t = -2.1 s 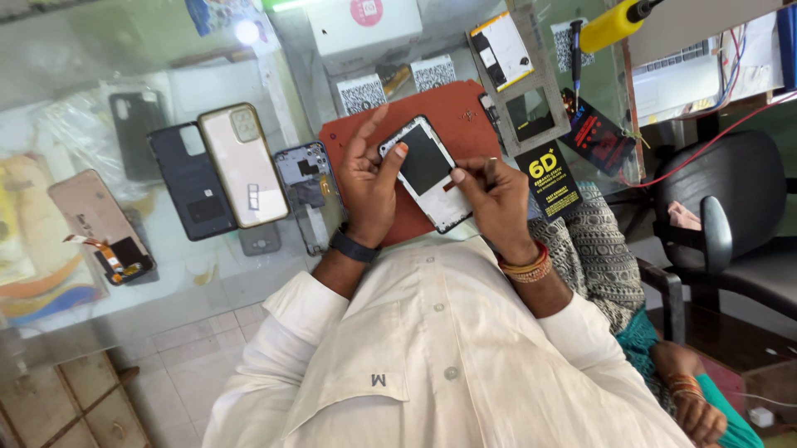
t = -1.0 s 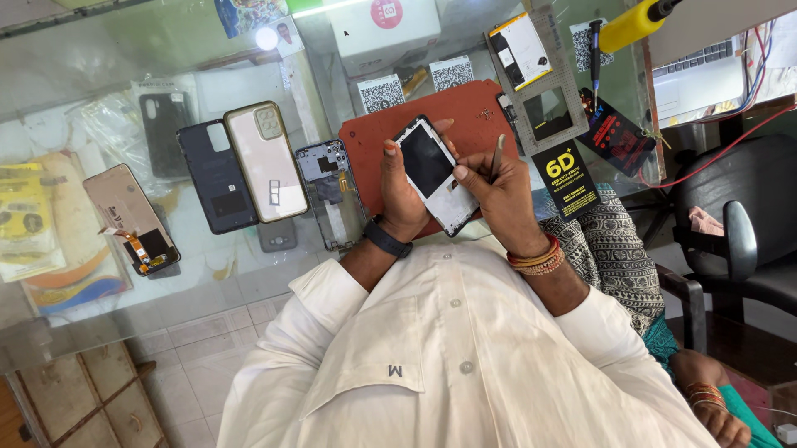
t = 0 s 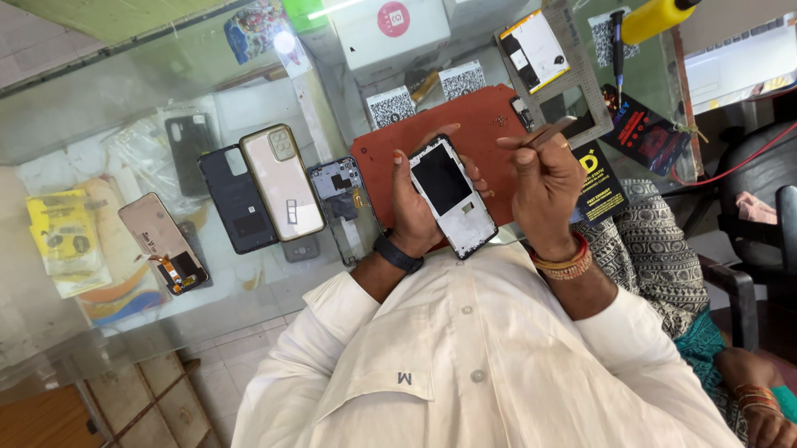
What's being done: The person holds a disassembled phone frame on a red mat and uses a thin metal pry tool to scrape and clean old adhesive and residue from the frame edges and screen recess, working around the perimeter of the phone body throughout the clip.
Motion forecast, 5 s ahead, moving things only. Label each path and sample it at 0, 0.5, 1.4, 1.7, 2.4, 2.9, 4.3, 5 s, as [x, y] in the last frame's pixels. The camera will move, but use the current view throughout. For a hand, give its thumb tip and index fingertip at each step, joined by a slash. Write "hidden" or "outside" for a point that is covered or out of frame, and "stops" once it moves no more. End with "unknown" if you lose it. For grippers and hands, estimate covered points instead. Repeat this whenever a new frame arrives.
white and black phone frame: [452, 197] [446, 200] [425, 188] [427, 185] [426, 185] [428, 185] [445, 191] [446, 192]
thin metal pry tool: [543, 136] [485, 181] [494, 206] [496, 199] [513, 225] [531, 242] [476, 170] [481, 165]
left hand: [391, 147]/[458, 125] [392, 148]/[450, 133] [356, 155]/[416, 121] [359, 153]/[419, 121] [360, 153]/[421, 120] [361, 151]/[422, 120] [390, 147]/[440, 128] [392, 148]/[443, 130]
right hand: [519, 139]/[512, 151] [450, 163]/[454, 154] [484, 182]/[485, 174] [493, 204]/[495, 203] [495, 197]/[494, 176] [514, 213]/[510, 195] [443, 154]/[441, 147] [445, 149]/[445, 141]

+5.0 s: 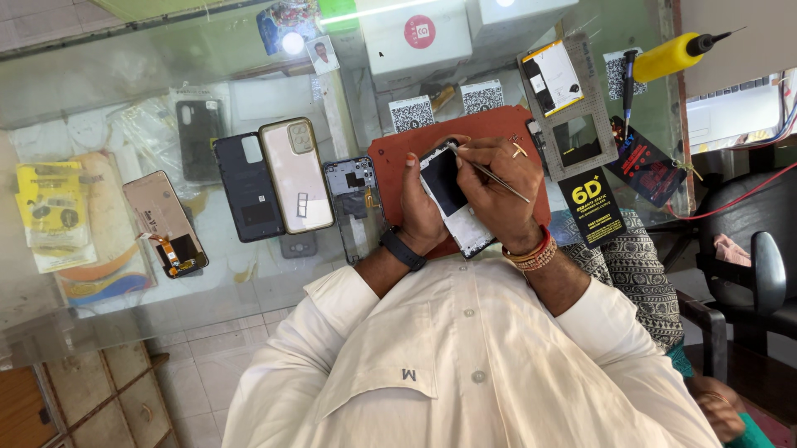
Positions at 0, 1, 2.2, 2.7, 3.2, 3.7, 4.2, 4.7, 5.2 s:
white and black phone frame: [456, 202] [460, 202] [463, 203] [464, 202] [465, 204] [465, 202] [464, 200] [457, 197] [438, 184]
thin metal pry tool: [496, 178] [502, 189] [508, 186] [511, 187] [514, 192] [558, 168] [457, 159] [522, 137] [523, 192]
left hand: [408, 153]/[459, 141] [414, 154]/[467, 144] [420, 160]/[465, 150] [423, 161]/[465, 150] [424, 163]/[467, 153] [421, 161]/[467, 147] [428, 172]/[457, 144] [413, 169]/[454, 141] [375, 169]/[436, 129]
right hand: [462, 158]/[463, 150] [471, 162]/[482, 162] [474, 160]/[480, 156] [475, 159]/[482, 157] [480, 167]/[488, 165] [529, 156]/[509, 155] [468, 157]/[468, 148] [499, 155]/[503, 160] [489, 201]/[493, 188]

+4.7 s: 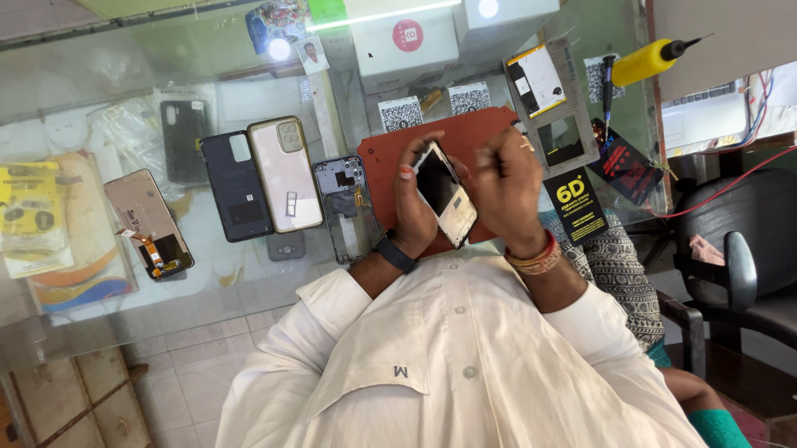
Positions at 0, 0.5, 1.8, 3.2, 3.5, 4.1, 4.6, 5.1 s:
white and black phone frame: [445, 194] [425, 182] [471, 192] [449, 173] stops
thin metal pry tool: [508, 134] [509, 190] [495, 115] [462, 219] [465, 215] [461, 215] [466, 191] [470, 193]
left hand: [401, 165]/[441, 139] [363, 165]/[423, 126] [437, 175]/[491, 192] [419, 163]/[450, 170] stops
right hand: [486, 153]/[489, 157] [476, 199]/[480, 186] [485, 134]/[478, 133] [438, 220]/[436, 210] [436, 218]/[438, 207] [435, 220]/[434, 211] [440, 193]/[439, 187] [442, 193]/[441, 189]

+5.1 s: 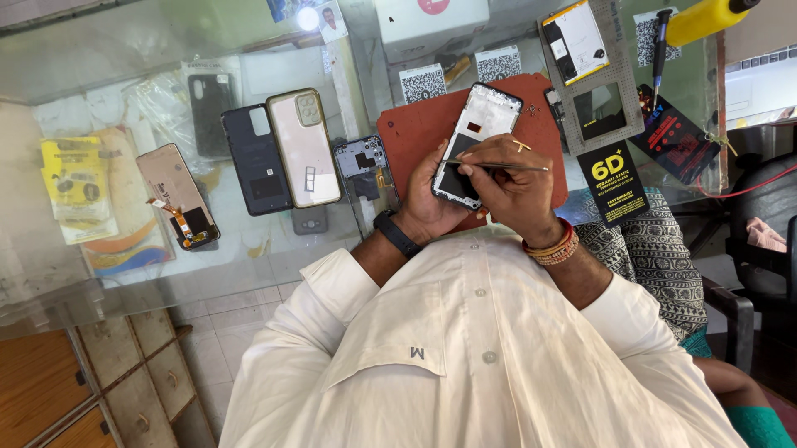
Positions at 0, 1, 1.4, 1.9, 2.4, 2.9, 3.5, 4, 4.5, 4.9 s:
left hand: [441, 133]/[478, 145] [443, 135]/[478, 156] [443, 137]/[481, 160] [441, 139]/[480, 153] [441, 138]/[480, 155] [441, 139]/[479, 156] stops

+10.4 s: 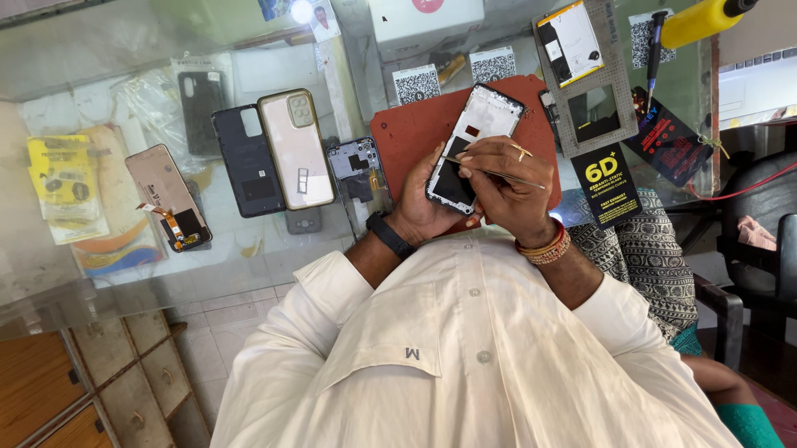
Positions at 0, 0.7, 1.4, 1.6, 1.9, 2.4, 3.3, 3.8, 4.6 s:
thin metal pry tool: [494, 173] [497, 171] [497, 172] [496, 173] [497, 171] [496, 173] [507, 165] [462, 174] [536, 124]
left hand: [438, 138]/[476, 153] [438, 136]/[473, 161] [438, 139]/[475, 156] [437, 138]/[474, 148] [438, 138]/[475, 158] [437, 139]/[475, 147] [439, 138]/[482, 156] [443, 135]/[474, 150] [445, 138]/[494, 158]
right hand: [467, 165]/[466, 162] [469, 163]/[468, 158] [468, 164]/[469, 159] [466, 166]/[466, 163] [470, 161]/[471, 156] [468, 166]/[467, 164] [480, 157]/[479, 154] [452, 152]/[453, 143] [509, 135]/[510, 137]

